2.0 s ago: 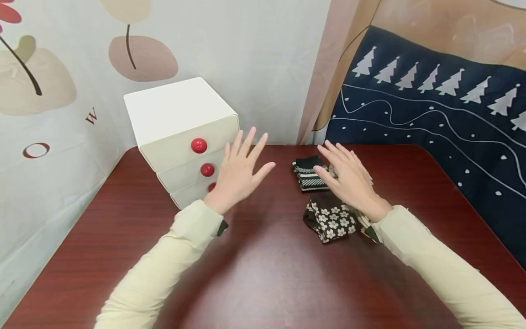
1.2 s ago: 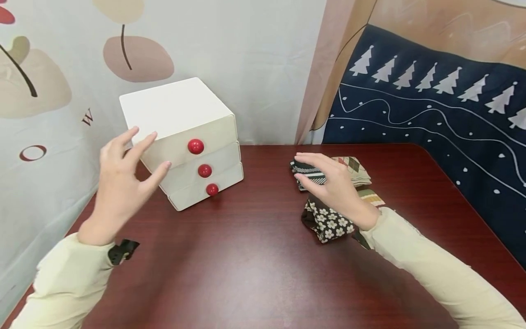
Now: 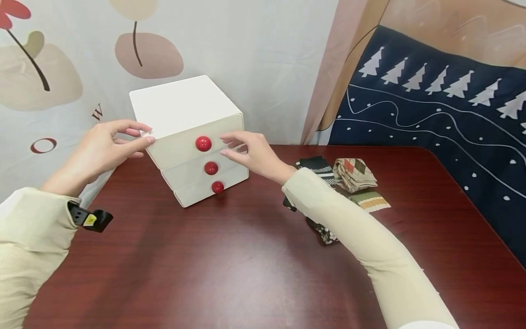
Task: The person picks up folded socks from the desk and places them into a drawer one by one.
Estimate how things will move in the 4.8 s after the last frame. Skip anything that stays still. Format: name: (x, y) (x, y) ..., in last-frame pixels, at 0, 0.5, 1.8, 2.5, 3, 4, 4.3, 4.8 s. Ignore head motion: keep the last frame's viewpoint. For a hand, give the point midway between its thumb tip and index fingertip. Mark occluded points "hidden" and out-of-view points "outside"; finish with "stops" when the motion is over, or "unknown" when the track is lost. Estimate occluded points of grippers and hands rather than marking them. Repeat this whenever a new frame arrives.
white drawer with red knob: (197, 141) (195, 143) (209, 160) (214, 173) stops
folded maroon socks with green and yellow stripes: (372, 202) (372, 202) (372, 202) (372, 202) (372, 202) (372, 202) (377, 214) (378, 213)
right hand: (213, 146) (193, 142) (213, 176) (226, 199) (232, 202) (368, 196) stops

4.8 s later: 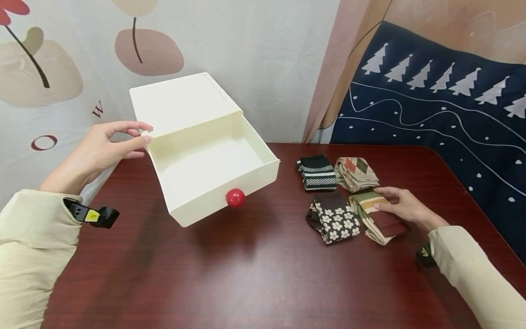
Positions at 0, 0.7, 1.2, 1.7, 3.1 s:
folded maroon socks with green and yellow stripes: (378, 217) (378, 217) (378, 217) (379, 219) (398, 215)
right hand: (369, 198) (369, 200) (371, 201) (374, 200) (392, 196)

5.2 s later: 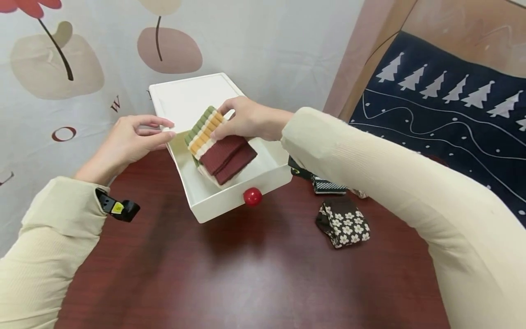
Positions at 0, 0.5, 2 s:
folded maroon socks with green and yellow stripes: (219, 146) (204, 165) (217, 168)
right hand: (207, 129) (192, 144) (247, 131)

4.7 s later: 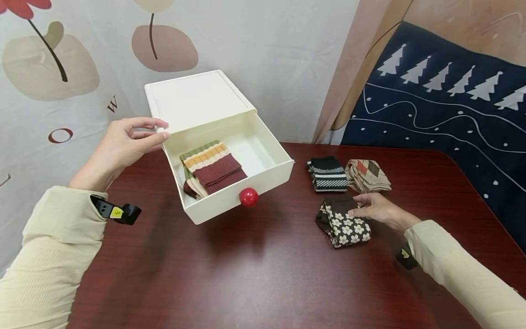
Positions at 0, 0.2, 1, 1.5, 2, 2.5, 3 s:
folded brown socks with white flowers: (344, 222) (344, 222) (345, 224) (347, 221) (354, 202) (344, 147) (283, 121)
right hand: (344, 206) (345, 205) (346, 206) (350, 200) (350, 179) (343, 117) (280, 92)

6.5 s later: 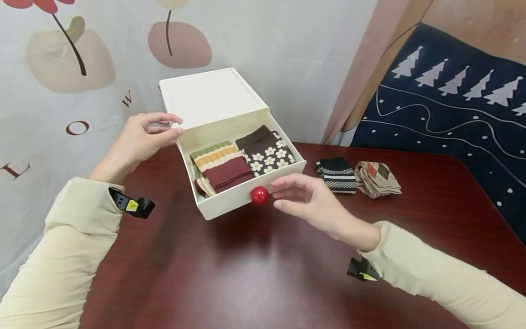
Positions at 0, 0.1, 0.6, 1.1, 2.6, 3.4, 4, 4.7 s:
white drawer with red knob: (246, 183) (246, 183) (246, 183) (239, 167) (225, 135) stops
white drawer with red knob: hidden hidden hidden hidden (226, 160) (231, 168) (241, 185) (244, 192)
right hand: (264, 196) (262, 198) (252, 196) (243, 174) (229, 153) (231, 172) (248, 205) (254, 219)

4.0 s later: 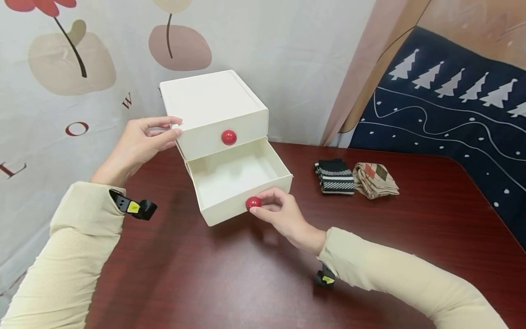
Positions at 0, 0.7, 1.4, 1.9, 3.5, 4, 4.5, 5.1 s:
folded beige argyle socks: (376, 180) (376, 180) (376, 180) (376, 180) (376, 182) (384, 180) (330, 150) (245, 173)
right hand: (246, 205) (252, 219) (328, 187) (377, 168) (371, 180) (384, 174) (330, 144) (244, 162)

